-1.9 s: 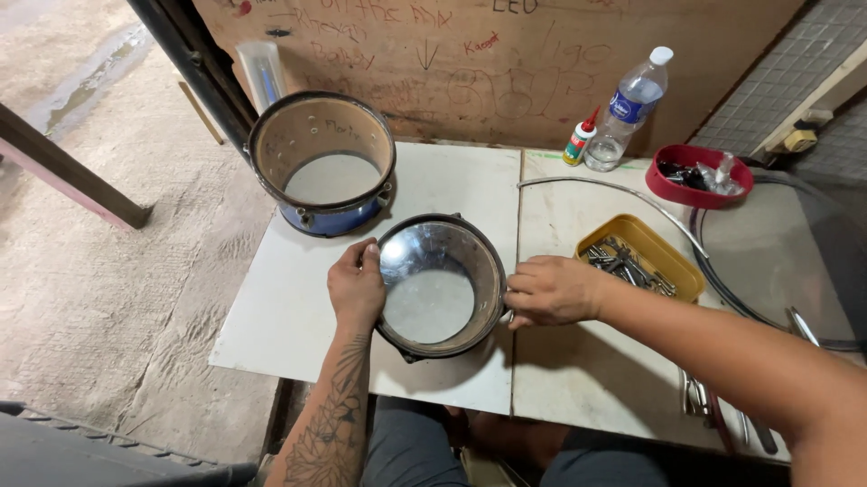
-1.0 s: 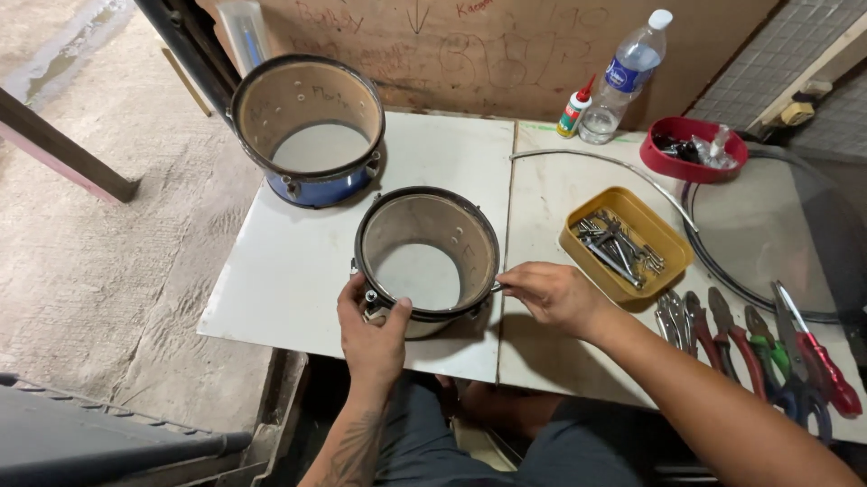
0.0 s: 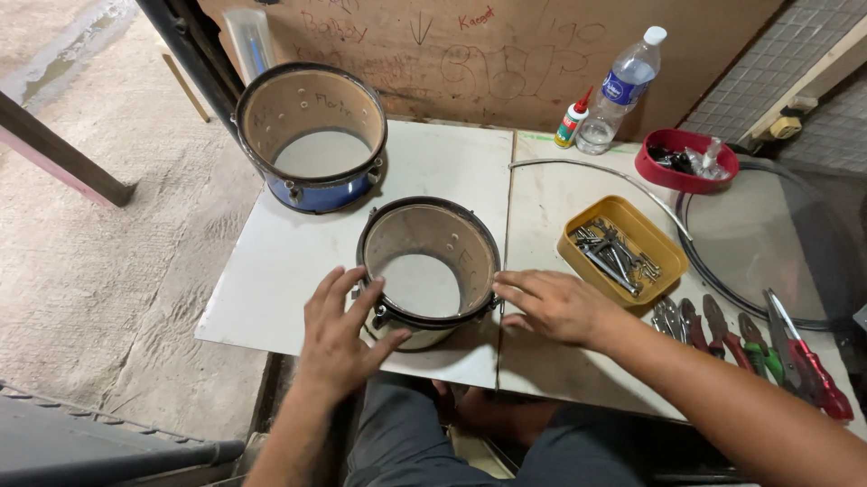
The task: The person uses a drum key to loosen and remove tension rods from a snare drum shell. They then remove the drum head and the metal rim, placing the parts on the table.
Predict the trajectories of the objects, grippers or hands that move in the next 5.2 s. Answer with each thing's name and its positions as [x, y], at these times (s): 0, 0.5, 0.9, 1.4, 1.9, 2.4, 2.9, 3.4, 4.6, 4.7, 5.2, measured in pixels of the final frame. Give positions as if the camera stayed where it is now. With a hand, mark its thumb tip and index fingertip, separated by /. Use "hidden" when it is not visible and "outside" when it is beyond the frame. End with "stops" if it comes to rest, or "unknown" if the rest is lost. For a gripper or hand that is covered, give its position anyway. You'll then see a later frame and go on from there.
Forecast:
small metal drum key: [497, 296] hidden hidden hidden hidden [481, 219] [498, 206] [503, 246] hidden hidden hidden
left hand: [415, 326]/[385, 277] [414, 321]/[376, 297] [416, 320]/[375, 298] [463, 296]/[412, 312] [503, 327]/[464, 302] [481, 321]/[465, 293] [488, 291]/[477, 270] [375, 259]/[371, 245] [390, 291]/[381, 260] [391, 293]/[380, 260] [420, 304]/[397, 282]
right hand: [504, 320]/[494, 288] [495, 326]/[494, 292] [487, 323]/[501, 295] [484, 239]/[510, 243] [468, 203]/[490, 216] [473, 204]/[482, 212] [499, 206]/[492, 193] [511, 246]/[498, 243] [490, 272]/[503, 247] [489, 277]/[503, 251] [487, 235]/[510, 225]

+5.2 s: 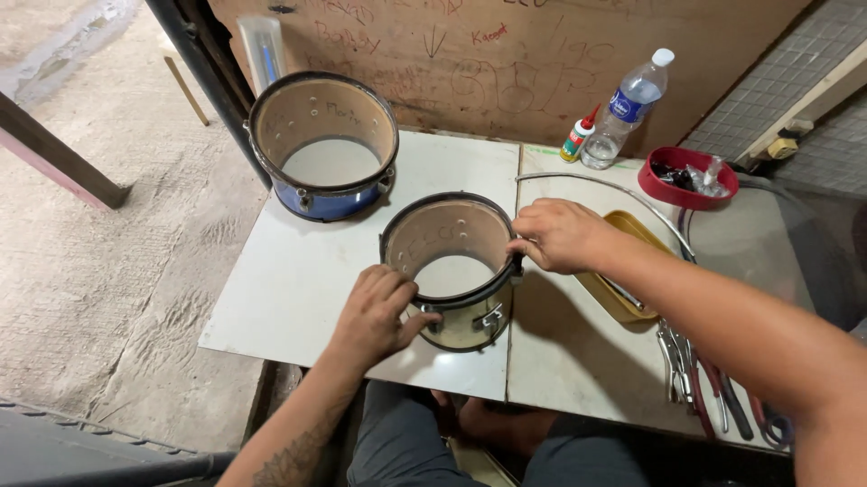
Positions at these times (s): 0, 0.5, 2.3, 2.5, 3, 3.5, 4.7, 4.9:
small cream drum with black rim: [450, 266] [439, 272] [440, 279] [456, 263] [443, 275] [440, 276] [455, 284] [463, 291]
left hand: [441, 317]/[417, 294] [511, 326]/[470, 331] [606, 429]/[599, 447] [457, 279]/[453, 292] [376, 241]/[357, 236] [382, 241]/[382, 263] [418, 332]/[424, 352] [448, 349]/[448, 377]
right hand: [506, 249]/[529, 239] [468, 210]/[492, 210] [515, 307]/[504, 302] [513, 307]/[506, 306] [512, 313]/[487, 305] [487, 324]/[502, 299] [497, 226]/[525, 228] [493, 221]/[518, 224]

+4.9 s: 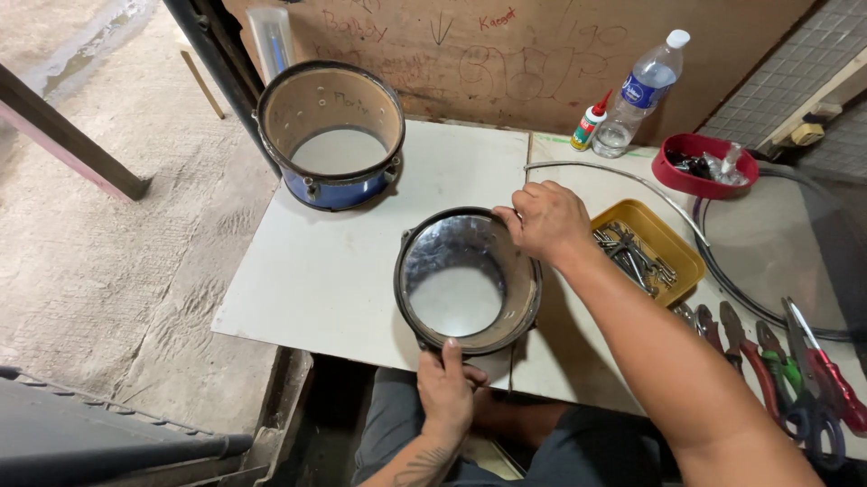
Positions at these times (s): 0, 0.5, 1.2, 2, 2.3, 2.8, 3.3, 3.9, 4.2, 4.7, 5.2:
small metal drum key: [518, 215] [513, 211] [522, 247] [525, 248] [550, 253] [570, 303] hidden hidden hidden hidden hidden
red-handled screwdriver: [828, 369] [828, 369] [828, 369] [828, 369] [828, 369] [828, 369] [828, 369] [828, 369] [828, 369] [831, 369] [850, 384]
blue-handled scissors: [809, 388] [809, 388] [809, 388] [809, 388] [809, 388] [809, 388] [809, 388] [829, 383] [817, 385] [807, 390] [807, 390]
left hand: [451, 339]/[452, 367] [464, 353]/[477, 379] [471, 305]/[474, 275] [470, 307]/[464, 279] [498, 291]/[481, 273] [487, 288]/[464, 275] [483, 316]/[476, 310] [541, 367]/[538, 362] [545, 382]/[540, 384] [517, 391]/[512, 388] [523, 392]/[521, 387]
right hand: [498, 211]/[524, 215] [499, 213]/[505, 209] [525, 236]/[523, 236] [531, 236]/[529, 239] [562, 240]/[555, 245] [581, 290]/[570, 296] [565, 297]/[589, 327] [791, 403]/[785, 415] [815, 381]/[813, 393] [845, 412]/[853, 408] [847, 407]/[859, 407]

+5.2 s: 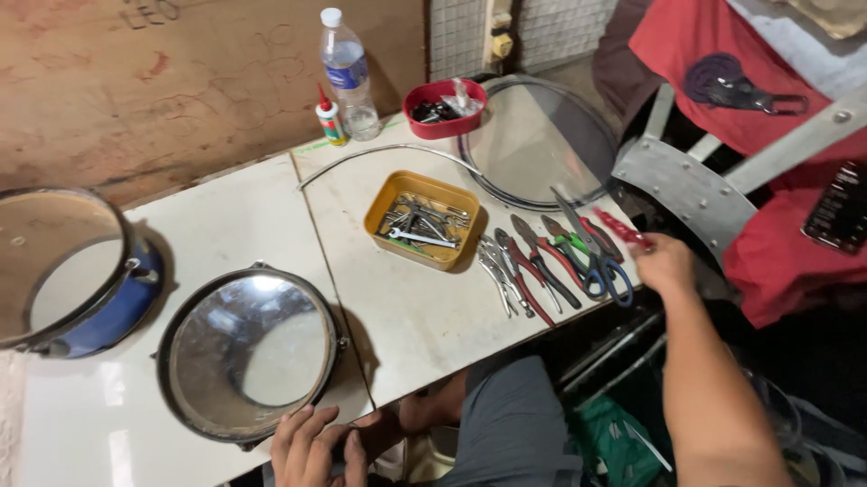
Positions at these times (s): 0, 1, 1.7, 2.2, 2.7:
small cream drum with black rim: [251, 354] [235, 363] [164, 368] [168, 368] [214, 355]
red-handled screwdriver: [622, 229] [223, 441] [83, 360] [86, 353] [181, 380]
left hand: [351, 430]/[348, 426] outside/[193, 483] [75, 420]/[62, 413] [59, 426]/[51, 411] [158, 430]/[151, 425]
right hand: [631, 245]/[639, 239] [330, 369]/[346, 383] [261, 354]/[270, 364] [266, 358]/[273, 371] [304, 364]/[324, 378]

